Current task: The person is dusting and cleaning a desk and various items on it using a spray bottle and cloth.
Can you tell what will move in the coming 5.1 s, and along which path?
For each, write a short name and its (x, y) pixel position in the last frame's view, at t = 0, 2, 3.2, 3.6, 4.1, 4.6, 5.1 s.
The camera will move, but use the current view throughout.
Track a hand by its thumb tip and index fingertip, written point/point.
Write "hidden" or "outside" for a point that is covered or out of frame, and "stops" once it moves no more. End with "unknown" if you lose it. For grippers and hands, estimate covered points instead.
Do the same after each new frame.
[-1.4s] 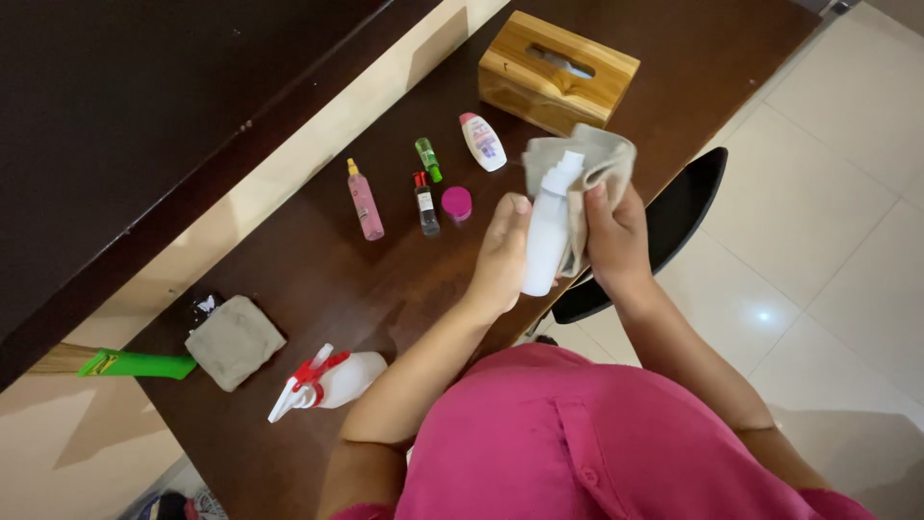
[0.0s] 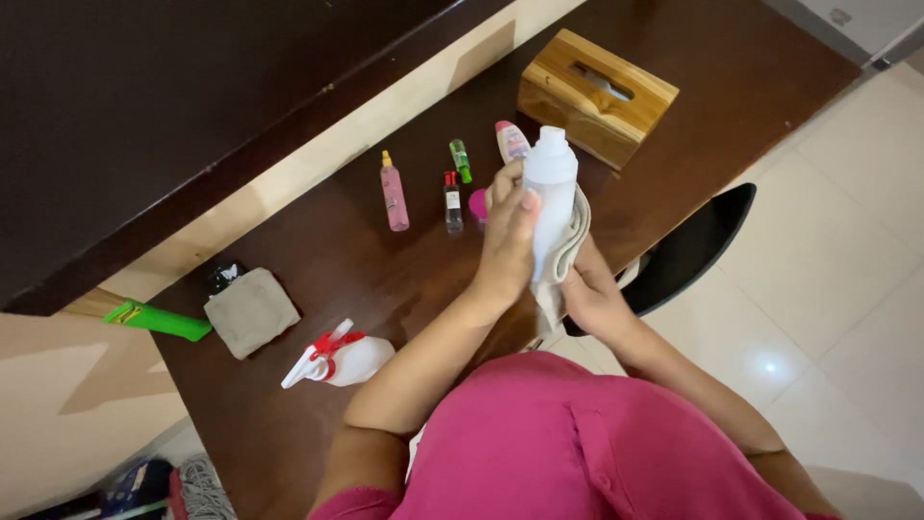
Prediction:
plain white bottle: (550, 195) outside outside stops
crumpled beige cloth: (567, 246) (536, 242) (566, 254) (640, 238) (655, 242) (677, 262) (598, 187)
white and pink lotion bottle: (513, 143) (513, 143) (513, 143) (513, 143) (521, 137) (559, 164) (600, 145)
left hand: (529, 195)/(544, 171) outside outside (506, 250)/(495, 227) (536, 155)/(507, 121) (566, 181)/(556, 147) (572, 134)/(604, 113)
right hand: (552, 264)/(552, 218) (547, 230)/(538, 204) (579, 241)/(567, 215) (655, 232)/(650, 198) (668, 243)/(678, 213) (685, 269)/(700, 244) (594, 224)/(624, 174)

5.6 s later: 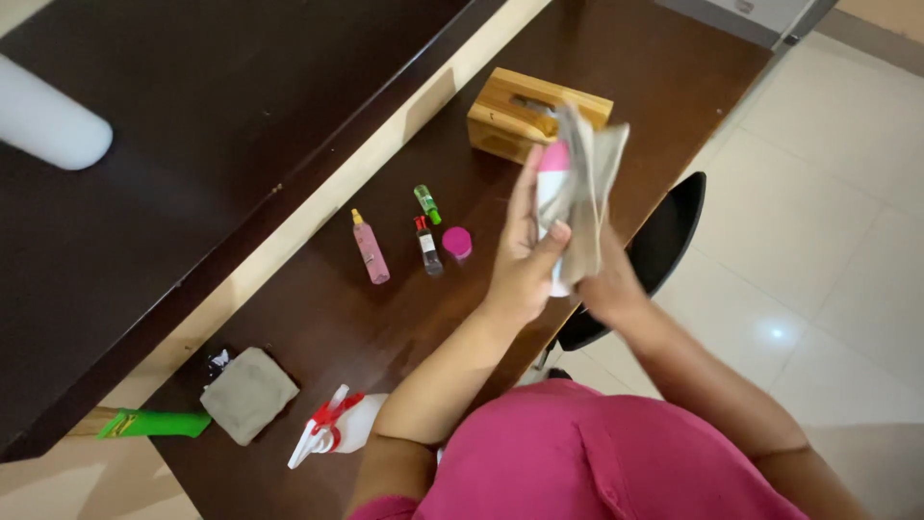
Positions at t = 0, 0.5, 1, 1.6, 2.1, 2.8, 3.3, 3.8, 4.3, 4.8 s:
crumpled beige cloth: (589, 188) (588, 178) (595, 246) (533, 249) (535, 263) (522, 284) (528, 283) (548, 272) (595, 277) (564, 217)
white and pink lotion bottle: (553, 209) (560, 238) (558, 214) outside outside outside outside stops
pink mist bottle with gold cap: (371, 250) (371, 250) (371, 250) (371, 250) (371, 250) (371, 250) (371, 250) (371, 250) (353, 236) (477, 196)
left hand: (561, 227)/(535, 150) (545, 224)/(547, 196) (565, 239)/(525, 186) outside outside (8, 119)/outside (25, 197)/outside (455, 276)/(434, 262) (383, 253)/(342, 234) (471, 211)/(459, 190)
right hand: (558, 249)/(567, 187) (580, 235)/(597, 178) (578, 241)/(572, 189) (544, 230)/(531, 246) (544, 244)/(530, 252) (534, 271)/(538, 253) (540, 265)/(542, 247) (566, 254)/(567, 236) (614, 256)/(615, 247) (586, 221)/(589, 193)

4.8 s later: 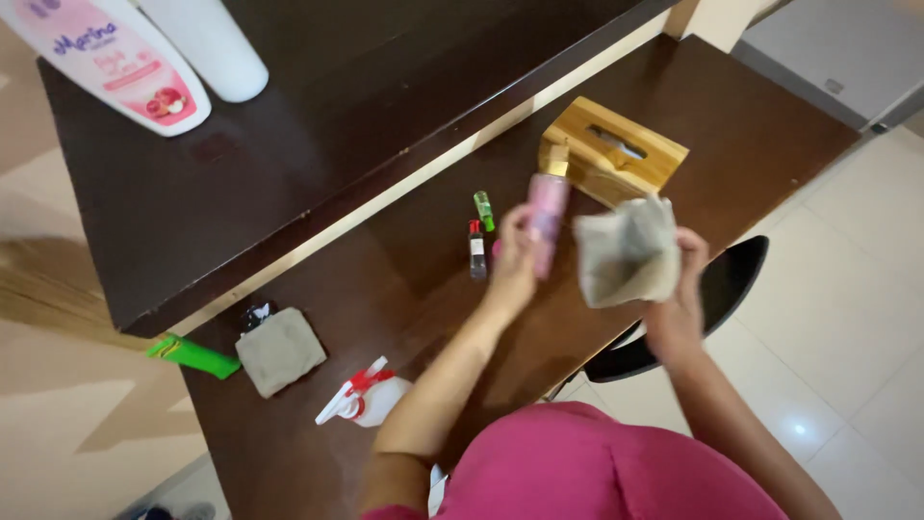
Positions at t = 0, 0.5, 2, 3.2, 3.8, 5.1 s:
crumpled beige cloth: (628, 253) (665, 216) (659, 272) (577, 281) (588, 269) (571, 272)
pink mist bottle with gold cap: (544, 217) (666, 285) (638, 270) (474, 338) (32, 172) (86, 167)
left hand: (536, 229)/(526, 207) (645, 306)/(647, 244) (611, 292)/(613, 275) (489, 394)/(489, 348) (41, 134)/(27, 127) unknown
right hand: (650, 261)/(658, 234) (683, 262)/(757, 198) (631, 292)/(669, 240) (587, 274)/(605, 245) (602, 253)/(605, 234) (596, 255)/(585, 227)

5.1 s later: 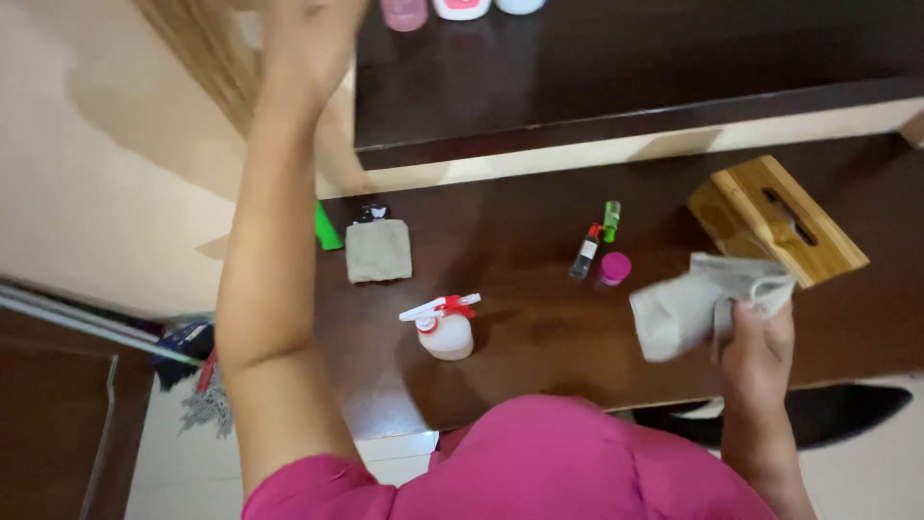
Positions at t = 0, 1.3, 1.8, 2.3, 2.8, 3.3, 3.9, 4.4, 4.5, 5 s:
crumpled beige cloth: (705, 303) (780, 373) (784, 366) (694, 379) (743, 419) (758, 395) (697, 308) (717, 324) (775, 320) (782, 328)
dark bottle with red cap: (586, 251) (586, 251) (586, 251) (586, 251) (585, 236) (586, 248) (732, 245) (721, 266) (731, 306) (741, 313)
right hand: (743, 298)/(744, 267) (844, 372)/(783, 325) (830, 364)/(772, 333) (718, 389)/(695, 368) (769, 434)/(755, 412) (800, 410)/(769, 383) (660, 340)/(694, 292) (699, 341)/(726, 296) (722, 330)/(740, 290) (727, 355)/(747, 317)

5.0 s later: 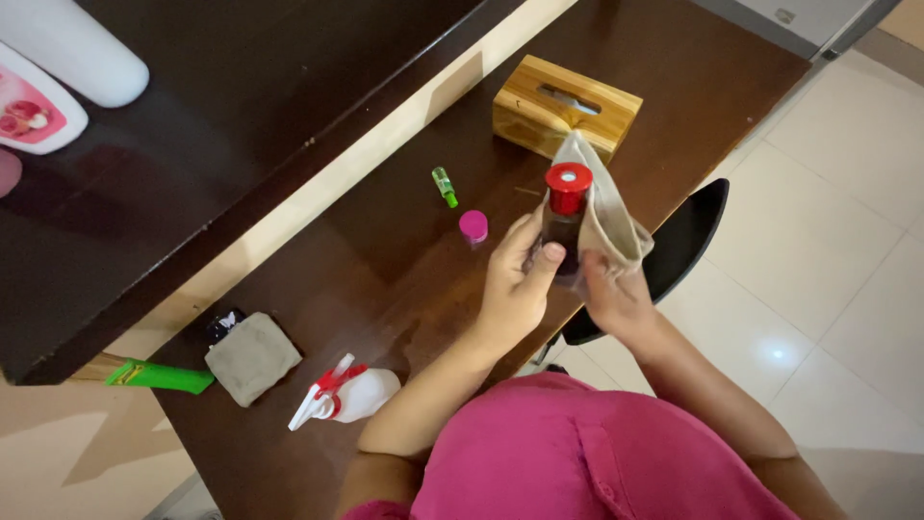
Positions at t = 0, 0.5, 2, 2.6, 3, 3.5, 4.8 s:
crumpled beige cloth: (606, 209) (580, 223) (514, 263) (516, 266) (525, 270) (522, 275) (644, 259)
dark bottle with red cap: (563, 224) (546, 221) (431, 266) (64, 108) (60, 96) (48, 81) (96, 128)
left hand: (559, 244)/(554, 197) (536, 228)/(547, 211) (434, 279)/(424, 224) (33, 76)/outside (101, 121)/outside (82, 98)/(18, 89) (492, 247)/(478, 211)
right hand: (582, 256)/(579, 215) (553, 273)/(569, 208) (518, 256)/(499, 238) (526, 247)/(502, 241) (534, 249)/(518, 245) (531, 255)/(511, 251) (650, 253)/(649, 237)

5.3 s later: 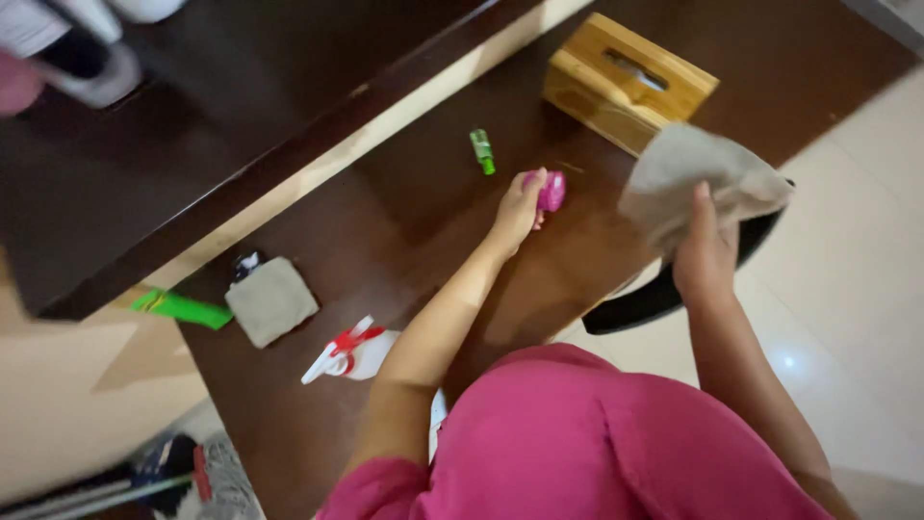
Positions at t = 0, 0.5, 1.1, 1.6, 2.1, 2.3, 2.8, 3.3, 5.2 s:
crumpled beige cloth: (696, 183) (664, 205) (635, 224) (685, 229) (654, 216) (671, 202) (647, 243) (667, 212) (531, 233)
small magenta jar: (546, 189) (608, 243) (615, 237) (624, 231) (648, 277) (640, 264) (599, 268) (612, 213) outside
left hand: (551, 177)/(550, 180) (621, 222)/(627, 215) (646, 254)/(598, 156) (631, 252)/(588, 156) (641, 264)/(616, 193) (667, 293)/(629, 209) (659, 296)/(577, 193) (628, 245)/(556, 165) outside
right hand: (692, 192)/(691, 181) (644, 214)/(632, 199) (688, 283)/(639, 204) (660, 274)/(658, 194) (650, 245)/(638, 208) (668, 212)/(641, 196) (700, 271)/(655, 202) (637, 248)/(633, 197) (541, 228)/(531, 197)

